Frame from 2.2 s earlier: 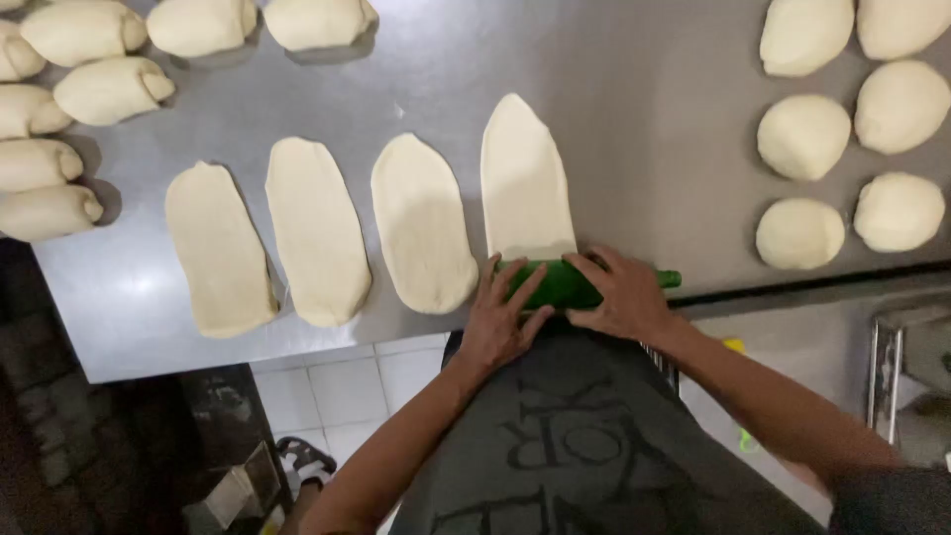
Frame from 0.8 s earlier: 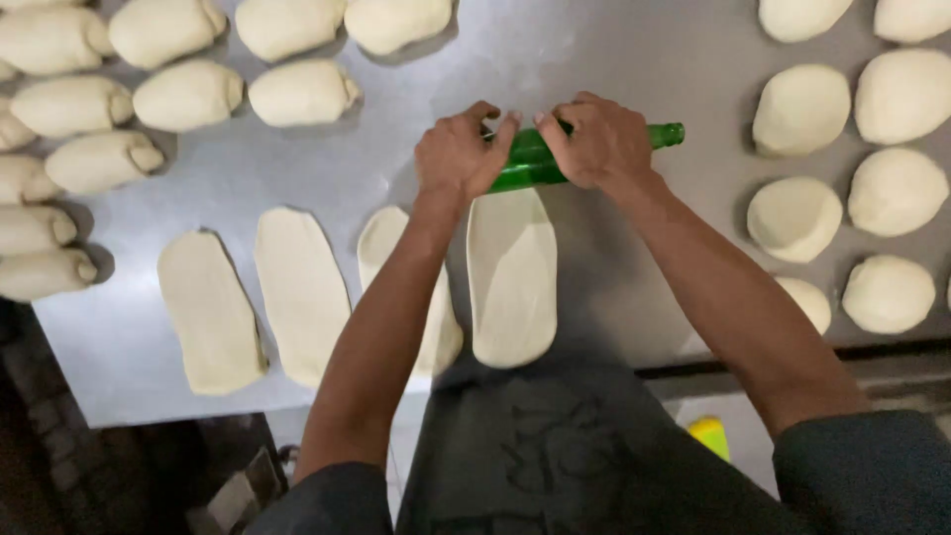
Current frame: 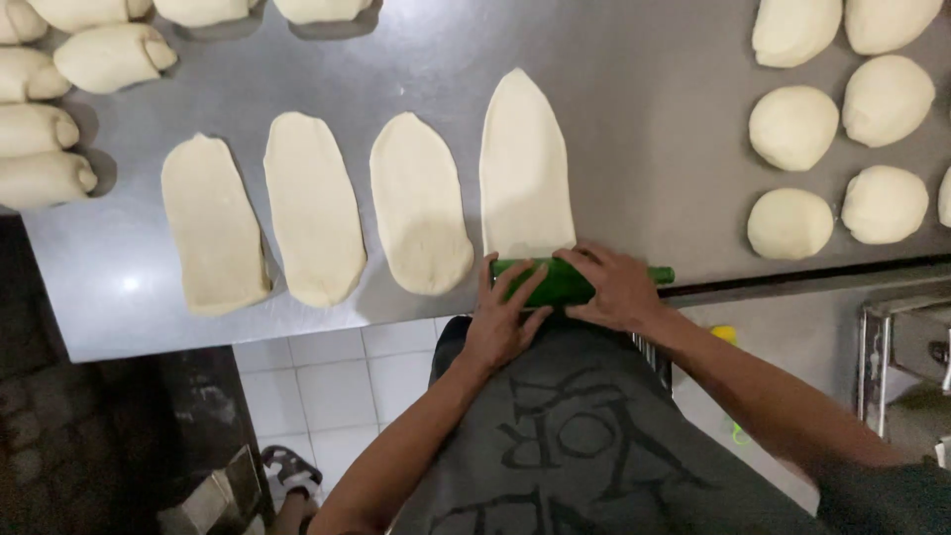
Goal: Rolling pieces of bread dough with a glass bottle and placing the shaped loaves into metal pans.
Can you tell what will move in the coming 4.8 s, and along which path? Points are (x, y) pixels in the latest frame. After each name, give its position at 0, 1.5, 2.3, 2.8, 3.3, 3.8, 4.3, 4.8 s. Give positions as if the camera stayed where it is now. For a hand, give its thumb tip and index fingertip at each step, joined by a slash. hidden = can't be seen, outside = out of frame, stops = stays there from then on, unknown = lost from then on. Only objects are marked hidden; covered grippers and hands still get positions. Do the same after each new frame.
green glass bottle: (572, 281) (741, 166) stops
piece of bread dough: (526, 181) (526, 181) (526, 177) (528, 155) (527, 123) (519, 89) (517, 58) (509, 40)
left hand: (545, 311)/(542, 266) (543, 288)/(533, 235) (525, 279)/(520, 246) (529, 224)/(512, 187) (489, 111)/(493, 96) (488, 68)/(497, 58) (488, 38)/(497, 36) (491, 23)/(493, 13)
right hand: (567, 308)/(558, 248) (675, 172)/(782, 154) (539, 263)/(538, 243) (560, 197)/(558, 184) (575, 102)/(564, 90) (551, 50)/(540, 40) (542, 8)/(529, 11) (526, 8)/outside

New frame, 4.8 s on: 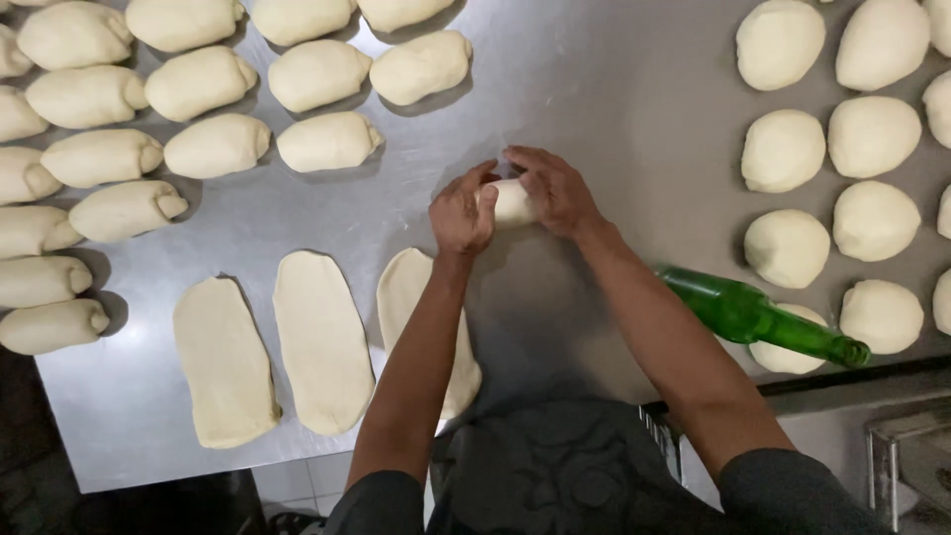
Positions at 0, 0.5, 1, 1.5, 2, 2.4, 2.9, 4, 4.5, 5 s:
piece of bread dough: (511, 204) (498, 235) (580, 405) (700, 512) outside outside outside outside outside hidden
left hand: (492, 182)/(493, 164) (428, 334)/(426, 316) (560, 487)/(573, 447) outside/(715, 522) (640, 504)/(669, 459) (478, 393)/(483, 361) (412, 411)/(415, 384) (437, 389)/(425, 363) (448, 394)/(425, 354) (433, 402)/(413, 364)
right hand: (526, 170)/(514, 151) (474, 244)/(470, 193) (585, 392)/(561, 356) (716, 513)/(718, 463) outside outside (851, 459)/(892, 469) (422, 376)/(432, 354) (424, 384)/(428, 354) (436, 391)/(433, 359)

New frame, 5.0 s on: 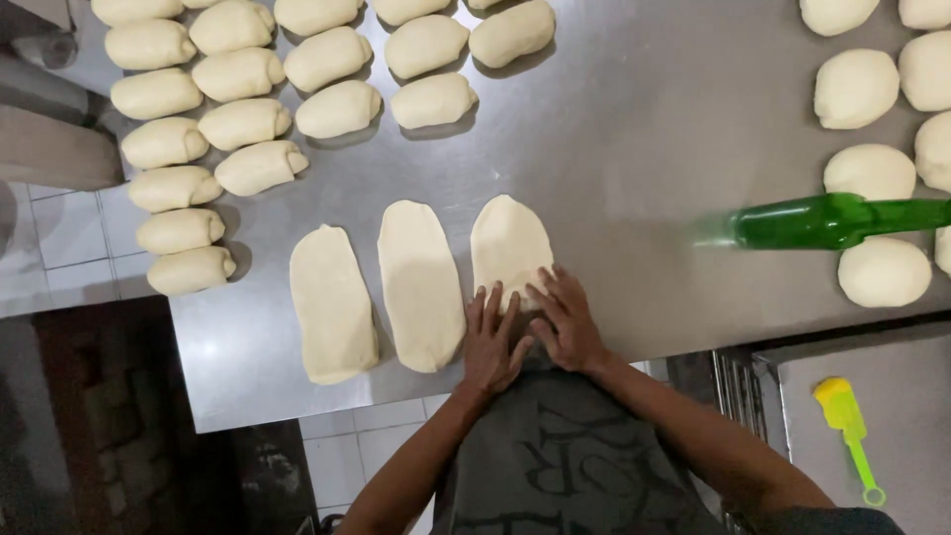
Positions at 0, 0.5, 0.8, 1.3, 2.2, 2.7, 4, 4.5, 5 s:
piece of bread dough: (511, 256) (509, 237) (505, 221) (503, 192) (492, 219) (549, 307) (544, 280) (545, 274) (541, 269)
left hand: (530, 331)/(513, 292) (495, 250)/(484, 227) (498, 214)/(492, 199) (486, 175)/(487, 166) (476, 279)/(449, 244) (533, 336)/(518, 293) (548, 300)/(534, 267) (526, 253)/(524, 248) (528, 248)/(517, 248)
right hand: (534, 320)/(531, 288) (543, 232)/(536, 220) (521, 203)/(517, 189) (520, 161)/(507, 153) (484, 187)/(472, 193) (584, 273)/(541, 261) (556, 297)/(541, 268) (544, 256)/(551, 257) (544, 239)/(550, 237)

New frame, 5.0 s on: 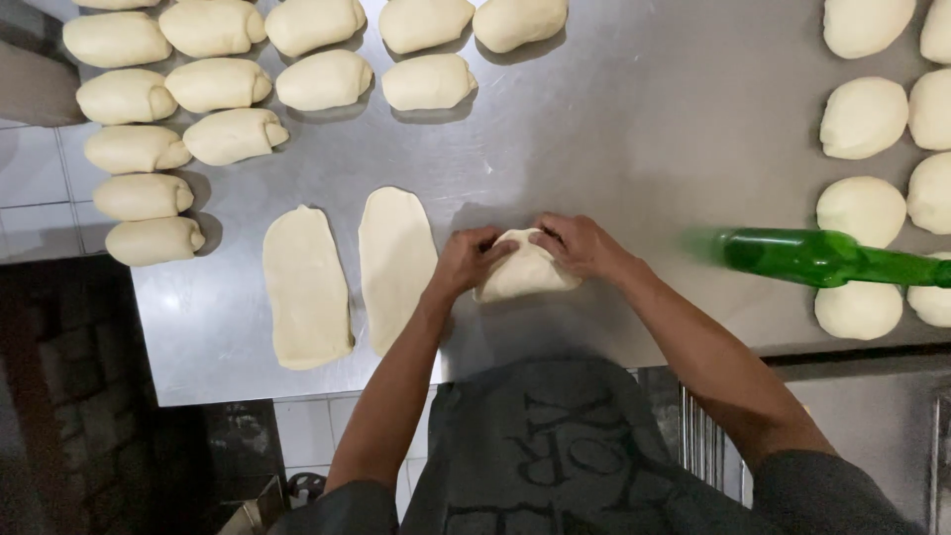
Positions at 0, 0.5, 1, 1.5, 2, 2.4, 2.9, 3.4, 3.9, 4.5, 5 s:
green glass bottle: (826, 259) (826, 259) (830, 258) (574, 235) (543, 225) (540, 189) (552, 162) (527, 220) (511, 178) (724, 235) (763, 226)
piece of bread dough: (526, 267) (538, 250) (542, 256) (525, 261) (525, 261) (525, 261) (525, 261) (525, 261) (525, 261) (525, 248) (524, 248)
left hand: (515, 247)/(504, 244) (535, 260)/(532, 238) (562, 275)/(534, 223) (506, 241)/(497, 205) (493, 234)/(489, 207) (491, 170)/(488, 177) (512, 212)/(508, 151) (499, 254)/(487, 202) (480, 223)/(467, 171) (570, 310)/(558, 252) (535, 296)/(512, 258)
right hand: (532, 239)/(539, 237) (539, 216)/(545, 210) (793, 300)/(785, 235) (591, 277)/(573, 207) (526, 235)/(507, 205) (521, 178)/(522, 176) (555, 124)/(556, 120) (508, 253)/(498, 217) (485, 177)/(495, 173) (672, 229)/(740, 216) (547, 297)/(563, 258)

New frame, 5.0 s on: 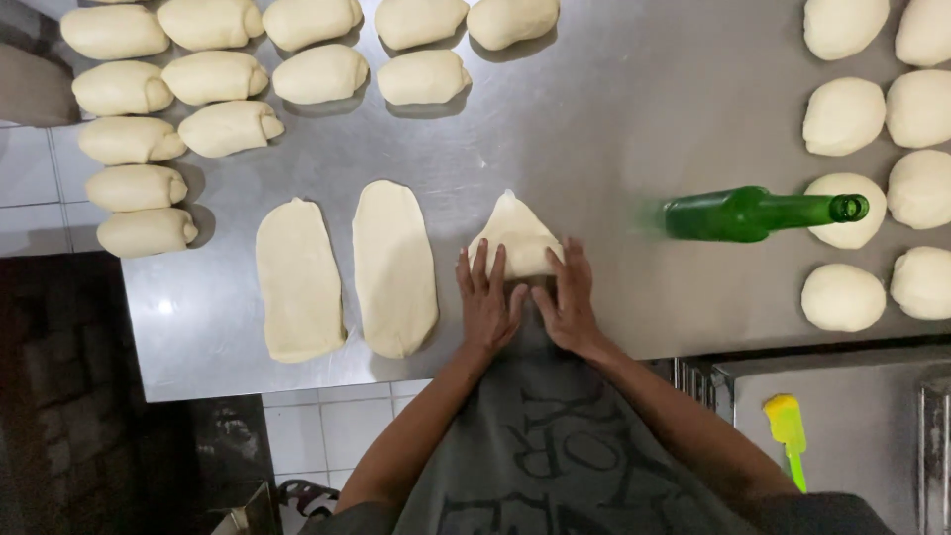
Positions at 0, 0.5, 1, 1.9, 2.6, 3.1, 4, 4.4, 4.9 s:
piece of bread dough: (514, 242) (508, 218) (505, 187) (506, 278) (683, 405) (781, 412) outside outside outside
left hand: (524, 287)/(501, 250) (478, 209)/(473, 190) (480, 170)/(481, 152) (495, 348)/(484, 316) (711, 397)/(700, 372) (837, 401)/(822, 355) (721, 380)/(720, 358) (722, 375)/(716, 356) (726, 369)/(720, 350)
right hand: (536, 290)/(551, 251) (543, 193)/(534, 182) (523, 164)/(511, 150) (531, 255)/(495, 247) (726, 425)/(736, 366) (848, 444)/(854, 386) outside outside outside

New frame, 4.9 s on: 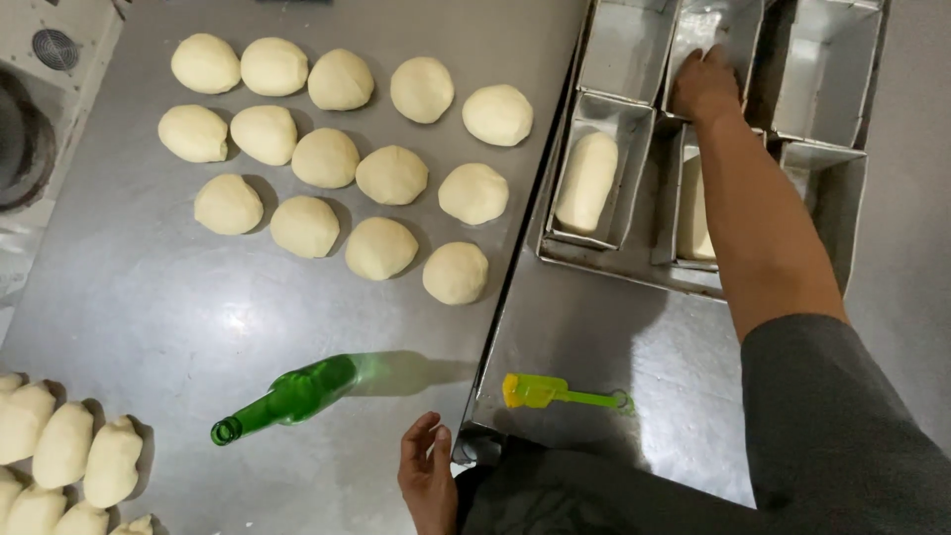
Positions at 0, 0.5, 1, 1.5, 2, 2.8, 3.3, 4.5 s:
left hand: (442, 431)/(433, 416) (448, 433)/(439, 419) (446, 448)/(438, 432) outside outside outside outside outside
right hand: (683, 84)/(704, 54) (689, 90)/(705, 87) (713, 144)/(692, 144) outside/(651, 519) outside outside outside outside

